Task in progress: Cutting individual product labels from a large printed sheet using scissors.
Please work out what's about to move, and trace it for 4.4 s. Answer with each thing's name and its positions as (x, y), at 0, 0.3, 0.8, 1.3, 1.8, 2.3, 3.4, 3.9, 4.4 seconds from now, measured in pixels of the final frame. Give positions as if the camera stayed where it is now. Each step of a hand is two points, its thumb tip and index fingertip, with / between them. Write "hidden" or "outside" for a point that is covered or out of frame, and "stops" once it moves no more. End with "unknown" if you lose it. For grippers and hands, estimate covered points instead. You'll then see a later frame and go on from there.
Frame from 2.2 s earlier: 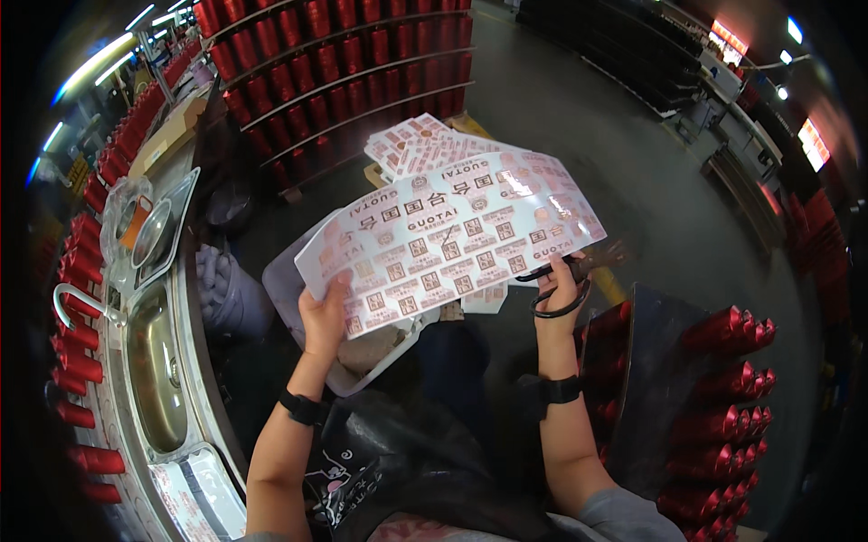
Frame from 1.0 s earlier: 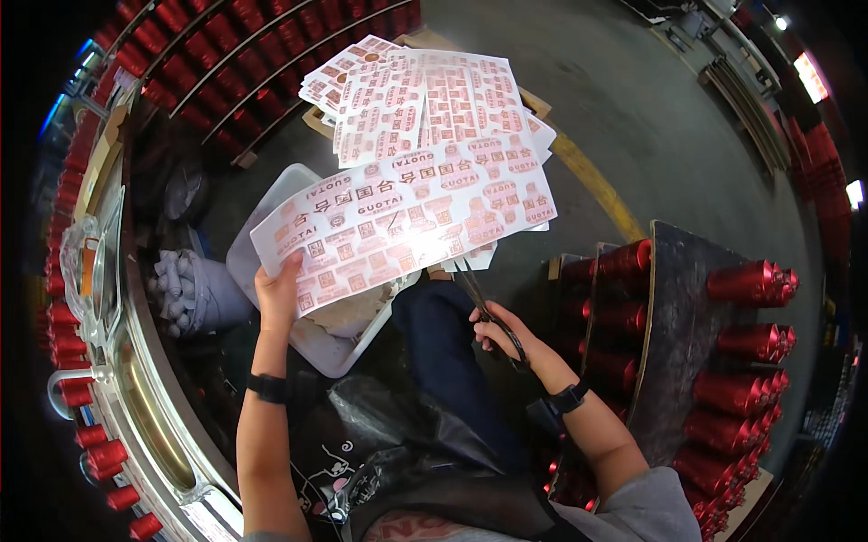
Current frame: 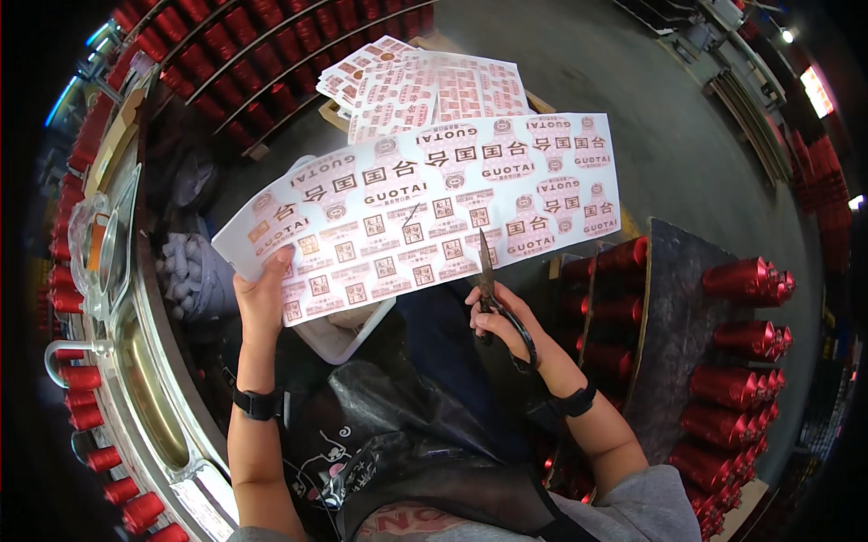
black-handled scissors: (488, 293) (495, 298) (517, 287) (515, 277) (518, 281) (512, 283) (508, 278) (511, 274) (519, 261)
large GUOTAI label sheet: (411, 210) (413, 215) (424, 207) (424, 200) (425, 203) (412, 209) (424, 199) (425, 197) (425, 208)
right hand: (477, 317)/(472, 303) (481, 324)/(477, 308) (505, 311)/(501, 297) (505, 298)/(500, 291) (508, 304)/(497, 288) (497, 307)/(493, 297) (493, 296)/(490, 290) (496, 295)/(495, 292) (513, 283)/(505, 279)

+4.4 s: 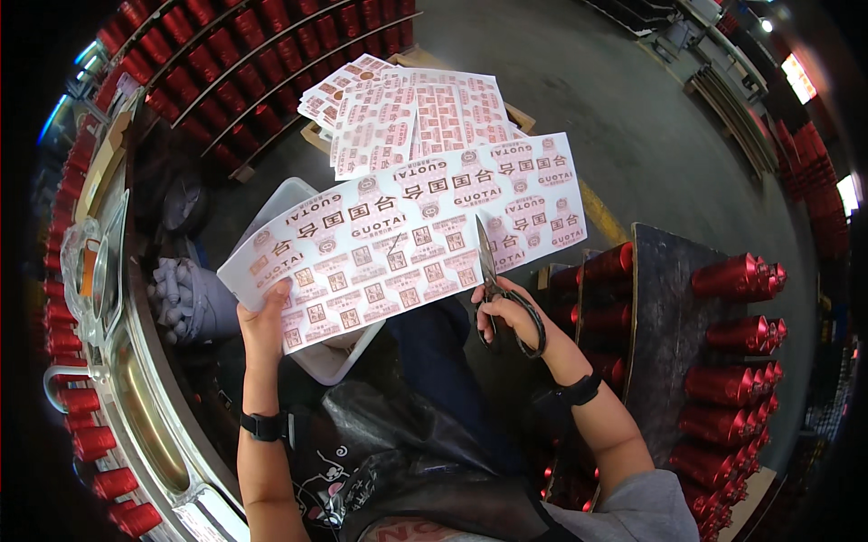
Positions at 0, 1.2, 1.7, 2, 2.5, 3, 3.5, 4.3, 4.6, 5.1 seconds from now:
black-handled scissors: (491, 282) (474, 260) (473, 255) (477, 249) (476, 250) (468, 251) (467, 243) (454, 229) (450, 226) (457, 251)
large GUOTAI label sheet: (400, 237) (406, 237) (403, 235) (402, 240) (401, 246) (394, 249) (383, 244) (378, 240) stops
left hand: (283, 284)/(280, 271) (323, 267)/(323, 260) (326, 268)/(325, 260) (327, 270)/(328, 260) (322, 274)/(324, 267) (309, 271)/(310, 263) (304, 258)/(305, 250) (306, 254)/(307, 246) (314, 262)/(316, 255) (322, 272)/(319, 259)
right hand: (486, 303)/(480, 299) (474, 271)/(461, 273) (468, 266)/(462, 263) (470, 253)/(463, 254) (478, 260)/(469, 261) (476, 268)/(470, 267) (475, 255)/(470, 254) (462, 243)/(459, 245) (441, 235)/(426, 237) (437, 221)/(425, 220)

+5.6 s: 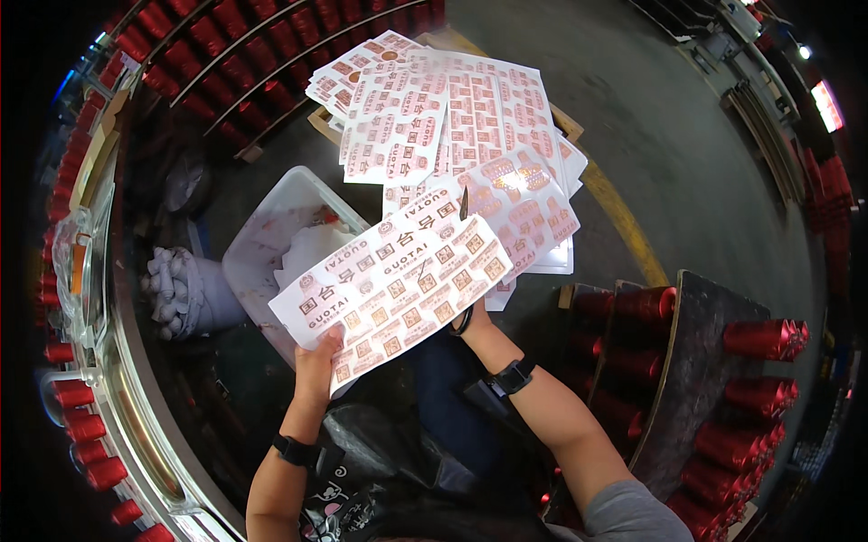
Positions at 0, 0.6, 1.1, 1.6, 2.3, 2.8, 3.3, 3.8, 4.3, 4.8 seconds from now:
black-handled scissors: (464, 314) (492, 308) (492, 269) (497, 275) (463, 215) (484, 238) (486, 230) (514, 275) (543, 326) (637, 344)
large GUOTAI label sheet: (393, 283) (385, 285) (387, 305) (386, 297) (387, 281) (385, 286) (388, 278) (394, 258) (477, 258) (581, 303)
left hand: (336, 329)/(336, 315) (327, 326)/(328, 314) (324, 338)/(325, 324) (327, 331)/(328, 316) (330, 326)/(328, 306) (326, 326)/(327, 311) (329, 322)/(328, 303) (332, 307)/(333, 291) (405, 301)/(404, 288) (457, 257)/(448, 256)
right hand: (451, 275)/(444, 254) (447, 275)/(444, 267) (475, 272)/(459, 278) (466, 278)/(453, 262) (459, 253)/(448, 238) (466, 248)/(450, 241) (464, 245)/(455, 229) (449, 224)/(444, 212) (531, 281)/(532, 253) (630, 315)/(628, 278)

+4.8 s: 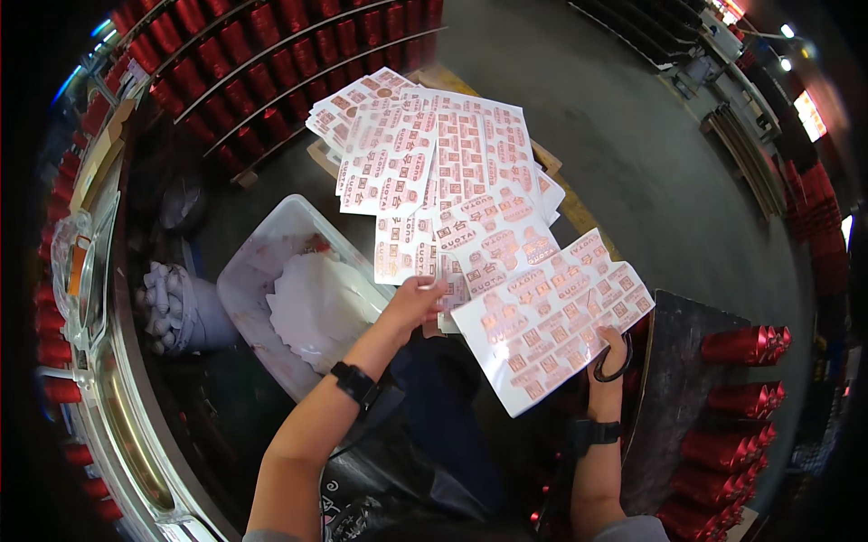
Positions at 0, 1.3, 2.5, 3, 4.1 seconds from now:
black-handled scissors: (612, 358) (613, 345) (569, 238) (575, 216) (484, 189)
large GUOTAI label sheet: (553, 320) (547, 322) (497, 241) (460, 247) (460, 247)
small GUOTAI label sheet piece: (494, 240) (381, 155) (374, 158) stops
long strip of square red labels: (461, 163) (461, 163) (417, 172) (408, 163) (433, 224)
left hand: (444, 284)/(435, 284) (395, 181)/(375, 196) (347, 230)/(352, 214) (329, 220)/(338, 200) (339, 253)/(320, 239)
right hand: (604, 332)/(601, 299) (603, 321)/(591, 291) (543, 217)/(535, 204) (558, 207)/(569, 200) (499, 205)/(491, 183)

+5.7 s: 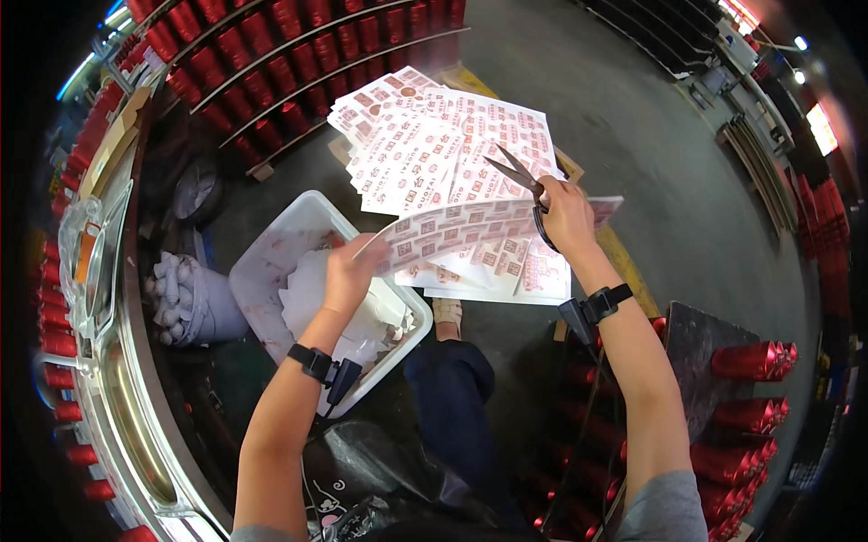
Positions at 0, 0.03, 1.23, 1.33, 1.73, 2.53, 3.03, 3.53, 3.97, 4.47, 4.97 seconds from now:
black-handled scissors: (536, 188) (539, 188) (544, 211) (538, 194) (527, 190) (529, 194) (526, 189) (542, 295) (459, 320) (468, 296) (445, 307)
long strip of square red labels: (481, 222) (479, 226) (472, 252) (470, 241) (471, 236) (480, 220) (481, 216) (394, 271) (321, 351) (365, 357) (348, 373)
left hand: (386, 249)/(386, 241) (382, 251)/(382, 243) (355, 284)/(360, 260) (355, 278)/(360, 255) (351, 257)/(353, 242) (371, 244)/(366, 230) (462, 214)/(460, 210) (342, 308)/(346, 300) (285, 381)/(293, 371) (312, 419)/(321, 411) (306, 443)/(314, 431)
right hand: (548, 203)/(545, 188) (551, 202)/(548, 187) (549, 231)/(556, 204) (544, 211)/(547, 188) (538, 207)/(533, 190) (542, 207)/(539, 192) (541, 202)/(536, 184) (522, 300)/(525, 290) (455, 337)/(444, 334) (456, 313)/(450, 300) (436, 327)/(429, 319)

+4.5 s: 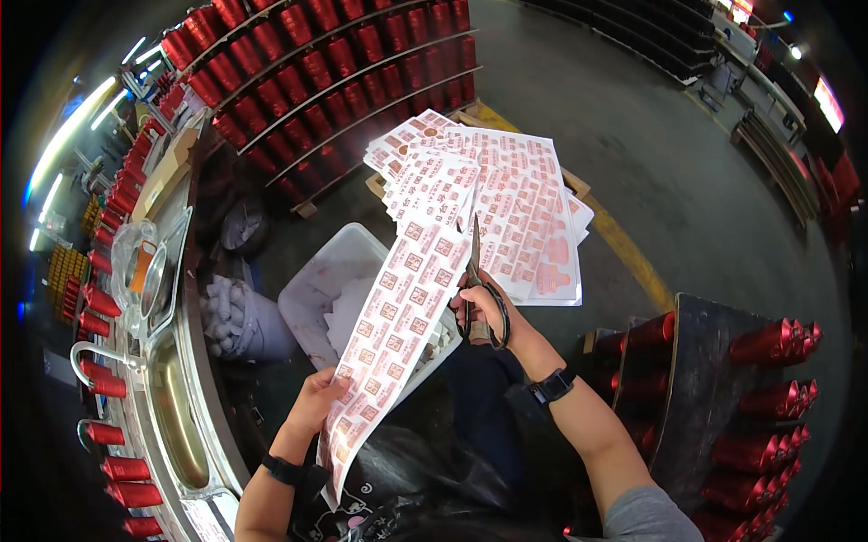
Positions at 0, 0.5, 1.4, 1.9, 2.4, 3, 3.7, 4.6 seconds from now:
black-handled scissors: (473, 278) (456, 287) (386, 338) (417, 378) (434, 439) (425, 455) (445, 430) (507, 320)
long strip of square red labels: (395, 332) (381, 347) (328, 414) (312, 391) (353, 419) (350, 436) (366, 409) (456, 293)
left hand: (347, 381)/(356, 376) (340, 404)/(348, 396) (308, 444)/(316, 440) (291, 397)/(299, 392) (336, 405)/(346, 398) (337, 422)/(345, 416) (359, 389)/(363, 390) (451, 276)/(451, 279)
right hand: (464, 290)/(460, 283) (448, 301)/(444, 298) (378, 342)/(382, 347) (418, 395)/(415, 391) (436, 459)/(425, 444) (429, 476)/(418, 461) (448, 452)/(441, 445) (509, 337)/(503, 333)

